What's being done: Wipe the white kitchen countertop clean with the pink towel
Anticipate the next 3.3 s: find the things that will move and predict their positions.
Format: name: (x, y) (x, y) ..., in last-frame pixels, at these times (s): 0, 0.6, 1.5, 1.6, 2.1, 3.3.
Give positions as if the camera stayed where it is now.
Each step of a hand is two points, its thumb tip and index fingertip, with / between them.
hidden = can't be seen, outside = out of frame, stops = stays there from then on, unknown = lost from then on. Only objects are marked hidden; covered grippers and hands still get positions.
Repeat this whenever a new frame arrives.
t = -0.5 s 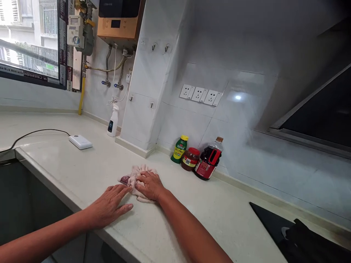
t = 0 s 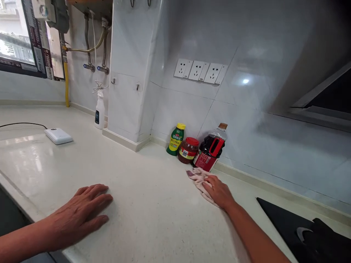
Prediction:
pink towel: (203, 183) (246, 207) hidden hidden outside (217, 257)
left hand: (104, 217)/(113, 202) (106, 209)/(112, 198) (106, 208)/(113, 194) (107, 208)/(113, 194) (105, 210)/(110, 197) (104, 208)/(108, 195)
right hand: (205, 183)/(203, 182) (243, 205)/(243, 203) unknown

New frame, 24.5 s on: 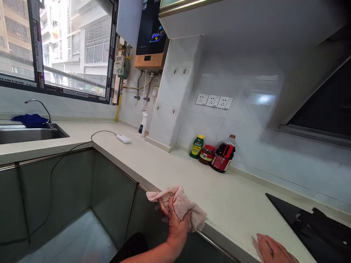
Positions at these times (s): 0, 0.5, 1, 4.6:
pink towel: (178, 206) (143, 178) (140, 165) (207, 221)
left hand: (185, 210)/(172, 197) (150, 177)/(144, 169) (157, 164)/(152, 158) (190, 205)/(192, 187)

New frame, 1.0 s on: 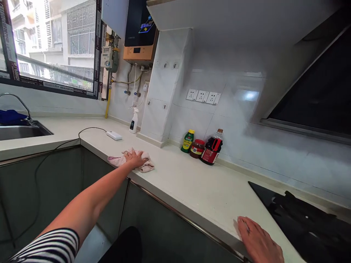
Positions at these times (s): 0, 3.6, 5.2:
pink towel: (132, 161) (196, 209) (246, 232)
left hand: (148, 160)/(143, 154) (180, 196)/(182, 180) (163, 171)/(159, 172)
right hand: (242, 233)/(237, 225) (203, 224)/(211, 210) (252, 228)/(254, 224)

